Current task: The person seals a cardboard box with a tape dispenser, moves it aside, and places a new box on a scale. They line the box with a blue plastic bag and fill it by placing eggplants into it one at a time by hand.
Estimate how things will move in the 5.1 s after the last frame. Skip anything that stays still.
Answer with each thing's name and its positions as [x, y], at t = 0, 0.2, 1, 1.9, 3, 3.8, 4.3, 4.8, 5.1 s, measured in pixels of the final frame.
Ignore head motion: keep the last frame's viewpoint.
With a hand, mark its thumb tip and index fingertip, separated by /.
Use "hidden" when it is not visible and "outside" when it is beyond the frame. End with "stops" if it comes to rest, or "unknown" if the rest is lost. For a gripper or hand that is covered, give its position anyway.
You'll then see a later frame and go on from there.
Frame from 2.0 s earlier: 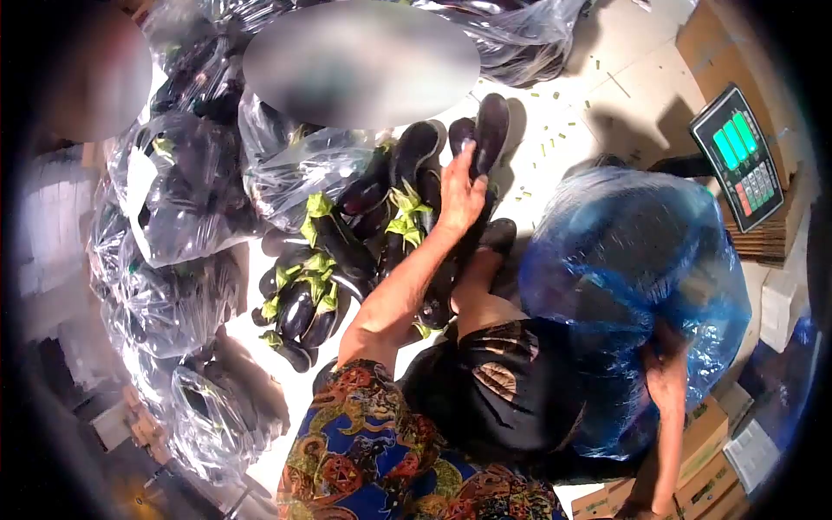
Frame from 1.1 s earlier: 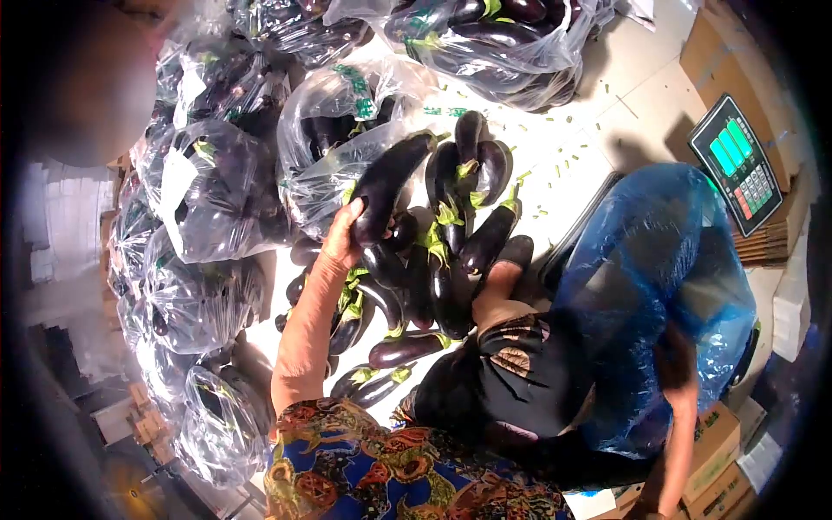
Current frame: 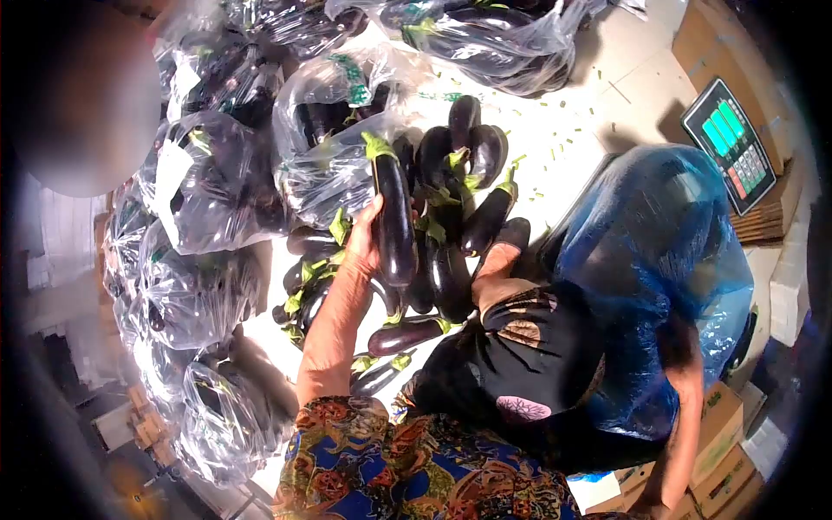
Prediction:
blue plastic bag: [653, 273] [654, 276] [661, 270] [668, 278] [640, 281] [629, 272] [652, 263] [664, 262] [668, 262]
long dark eggplant: [394, 214] [401, 171] [414, 158] stops
large dark eggplant: [450, 277] [450, 277] [426, 263] [397, 255] [734, 407] [666, 275] hidden hidden hidden
plump reddish-purple eggplant: [404, 335] [404, 335] [404, 335] [404, 335] [404, 335] [404, 335] [404, 335] [402, 336] [385, 321]
left hand: [380, 197]/[399, 194] [405, 157]/[391, 150] [455, 278]/[422, 257] [391, 236]/[379, 210] [681, 278]/[723, 256] [654, 235]/[683, 204] [517, 235]/[528, 207] [415, 339]/[417, 315] [386, 319]/[387, 288]
right hand: [667, 338]/[671, 317] [666, 339]/[668, 320] [661, 341]/[667, 318] [682, 336]/[684, 308] [723, 445]/[719, 393] [633, 281]/[653, 254] [627, 318]/[634, 293] [642, 340]/[639, 324] [683, 325]/[682, 305]

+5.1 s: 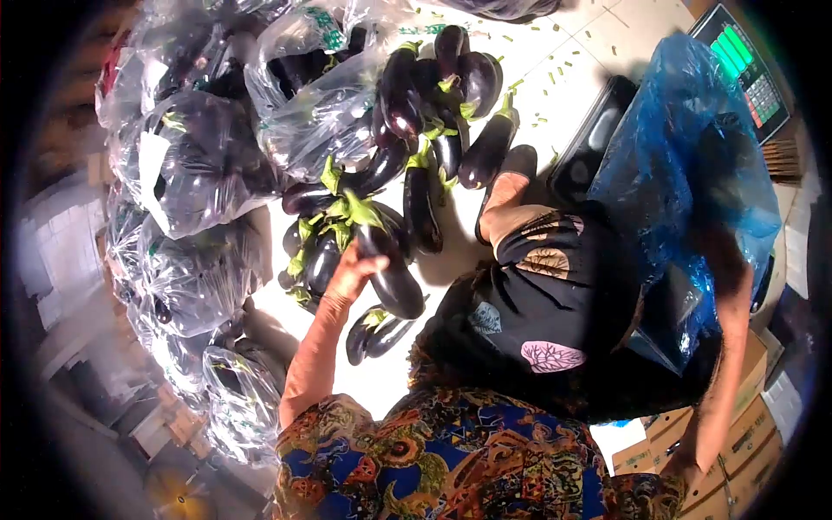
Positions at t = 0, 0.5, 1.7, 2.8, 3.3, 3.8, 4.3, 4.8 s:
blue plastic bag: [686, 188] [671, 195] [676, 183] [688, 187] [677, 207] [677, 207] [659, 199] [634, 169]
plump reddish-purple eggplant: [387, 266] [471, 157] [469, 133] stops
thick curved eggplant: [374, 170] [374, 170] [374, 170] [382, 195] [544, 128] [756, 231] [762, 310] [690, 212]
left hand: [388, 264]/[387, 231] [391, 68]/[505, 66] [418, 189]/[414, 168] [340, 218]/[353, 215] [409, 166]/[426, 130] [690, 295]/[796, 235] [799, 349]/[765, 328] [699, 259]/[708, 211]
right hand: [711, 255]/[708, 233] [733, 275]/[733, 258] [709, 257]/[707, 254] [696, 290]/[698, 284] [732, 320]/[757, 184] unknown

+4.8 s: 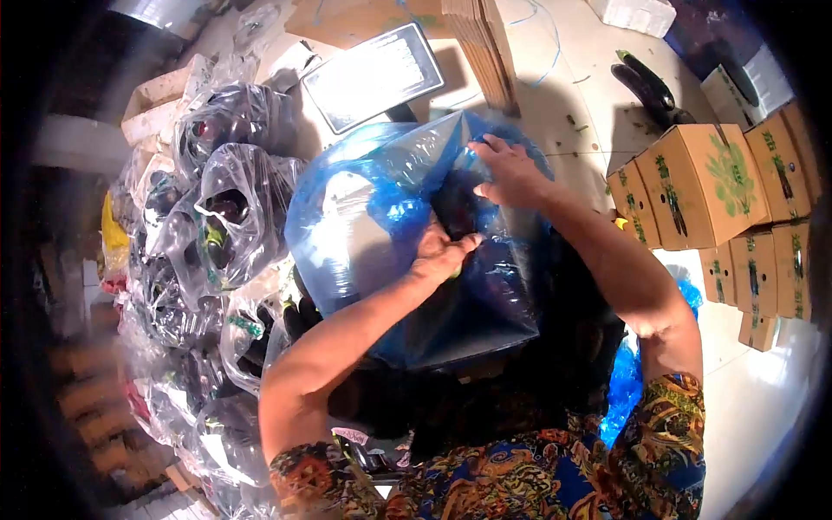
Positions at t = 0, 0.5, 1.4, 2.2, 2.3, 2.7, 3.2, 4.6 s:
blue plastic bag: [416, 240] [421, 243] [471, 230] [495, 175] [496, 183] [420, 250] [296, 351] [412, 254]
thick curved eggplant: [456, 214] [489, 249] hidden hidden hidden hidden hidden hidden
long dark eggplant: hidden hidden [313, 416] [319, 417] [316, 417] [287, 427] [215, 391] [367, 288]
left hand: [482, 237]/[456, 199] [494, 248]/[477, 214] [321, 414]/[321, 410] [349, 395]/[347, 387] [345, 398]/[346, 390] [296, 435]/[287, 427] [178, 403]/[176, 380] [308, 249]/[310, 242]
right hand: [483, 193]/[472, 146] [480, 194]/[470, 160] [507, 256]/[496, 251] [568, 257]/[553, 253] [566, 261]/[549, 256] [461, 284]/[464, 278] [288, 377]/[229, 328] [419, 282]/[441, 264]

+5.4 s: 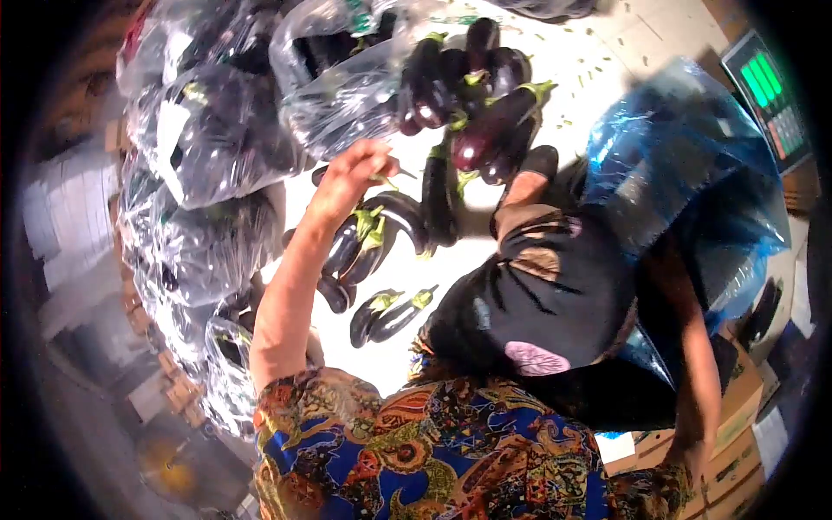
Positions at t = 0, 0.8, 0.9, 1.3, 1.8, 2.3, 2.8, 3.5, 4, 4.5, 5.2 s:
blue plastic bag: [682, 201] [699, 197] [702, 198] [710, 207] [696, 226] [710, 258] [737, 332] [737, 332] [737, 332] [707, 266] [691, 253]
slender dark eggplant: [397, 317] [401, 299] [408, 287] [424, 293] hidden hidden hidden hidden hidden hidden hidden
eggplant with a yellow scar: [367, 318] [367, 318] [367, 318] [374, 314] [364, 254] [748, 340] [782, 389] [792, 368] [755, 321] [697, 272] [725, 307]
left hand: [383, 169]/[392, 162] [412, 301]/[401, 282] [402, 299]/[387, 275] [380, 313]/[368, 295] [303, 250]/[385, 173] unknown
right hand: [647, 262]/[645, 249] [683, 286]/[686, 267] [684, 288]/[687, 269] [682, 297]/[683, 281] [688, 300]/[688, 285] [708, 323]/[715, 306] [728, 363]/[733, 319] [704, 421]/[752, 349] [724, 360]/[745, 343] [715, 333]/[726, 324] unknown

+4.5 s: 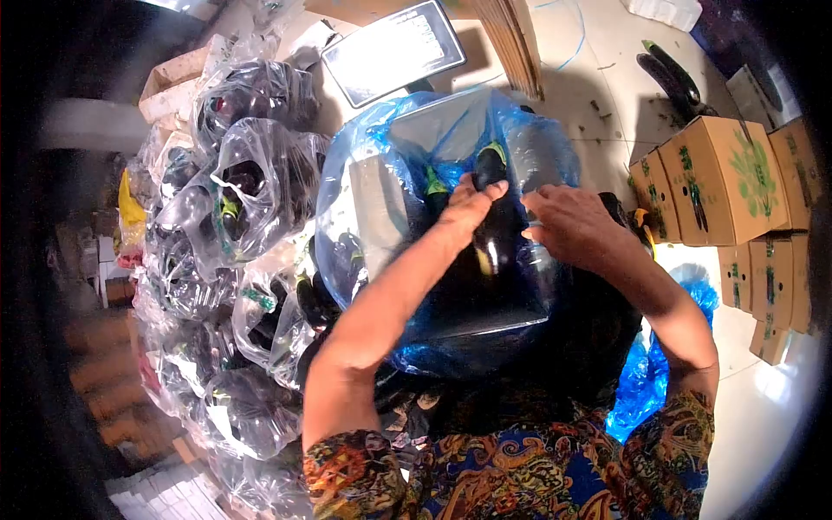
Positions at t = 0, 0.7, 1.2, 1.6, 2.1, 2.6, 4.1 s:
slender dark eggplant: hidden hidden hidden hidden [426, 417] [311, 359] [291, 313]
left hand: [503, 181]/[485, 179] [454, 248]/[456, 225] [339, 344]/[340, 337] [406, 382]/[391, 373] [413, 408]/[401, 402] [272, 394]/[272, 381] [298, 380]/[275, 348]
right hand: [530, 233]/[535, 210] outside outside [334, 473]/[318, 456] [430, 347]/[409, 343] [380, 377]/[363, 369] [423, 252]/[423, 238]

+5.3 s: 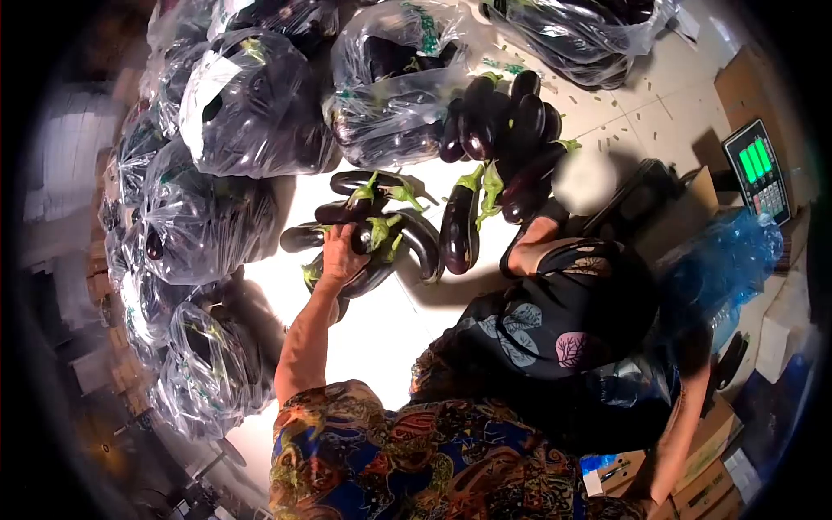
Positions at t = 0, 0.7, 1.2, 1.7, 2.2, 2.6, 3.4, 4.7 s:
blue plastic bag: [709, 286] [710, 287] [695, 295] [694, 293] [751, 374] [688, 307] [646, 271] [672, 278]
glossy dark eggplant: [360, 239] [410, 295] [400, 298] stops
dark purple eggplant: [324, 301] [324, 301] [322, 295] [359, 252] [756, 308] [709, 403] [695, 294] hidden
small dark eggplant: [345, 211] [345, 211] [345, 211] hidden hidden hidden hidden [361, 198]
left hand: [368, 257]/[361, 224] [394, 301]/[376, 290] [324, 280]/[309, 273] [318, 217]/[346, 213] unknown
right hand: [678, 333]/[688, 304] [675, 345]/[684, 330] [679, 349]/[681, 327] [681, 358]/[679, 333] [777, 397]/[786, 327] [744, 404]/[734, 374] [716, 305]/[703, 288] [681, 322]/[677, 317]

